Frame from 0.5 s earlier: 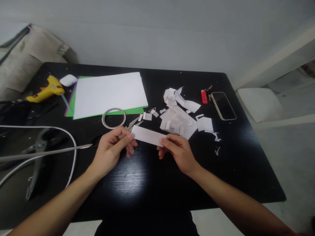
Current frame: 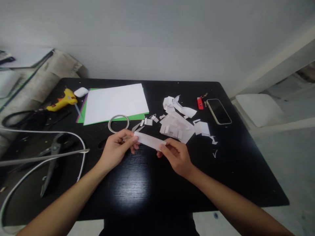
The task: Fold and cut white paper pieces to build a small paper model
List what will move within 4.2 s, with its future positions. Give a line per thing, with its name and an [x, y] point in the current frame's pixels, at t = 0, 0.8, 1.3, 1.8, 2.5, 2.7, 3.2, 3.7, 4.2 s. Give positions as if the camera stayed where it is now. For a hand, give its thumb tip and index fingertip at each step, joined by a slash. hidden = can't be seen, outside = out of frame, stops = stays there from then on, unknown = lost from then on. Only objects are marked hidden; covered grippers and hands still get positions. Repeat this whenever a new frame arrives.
folded white paper strip: [150, 142] [149, 161] [148, 163] [148, 158] [147, 159] [147, 160] [147, 160] [153, 165] [160, 160]
left hand: [139, 137]/[136, 139] [147, 146]/[145, 151] [149, 145]/[145, 152] [146, 142]/[141, 152] [145, 144]/[141, 154] [148, 145]/[144, 153] [147, 146]/[139, 154] [146, 144]/[150, 145] [147, 150]/[149, 149]
right hand: [159, 146]/[159, 151] [146, 166]/[145, 165] [145, 174]/[146, 164] [145, 169]/[148, 163] [145, 167]/[147, 165] [145, 168]/[147, 165] [145, 169]/[148, 164] [152, 150]/[151, 146] [154, 151]/[149, 147]

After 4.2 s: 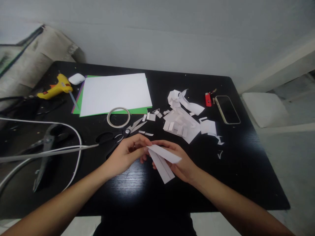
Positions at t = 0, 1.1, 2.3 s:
folded white paper strip: [162, 159] [155, 152] [157, 152]
left hand: [149, 148]/[151, 146] [154, 154]/[153, 148] [156, 153]/[148, 158]
right hand: [156, 149]/[151, 144] [153, 149]/[155, 153] [155, 150]/[154, 154]

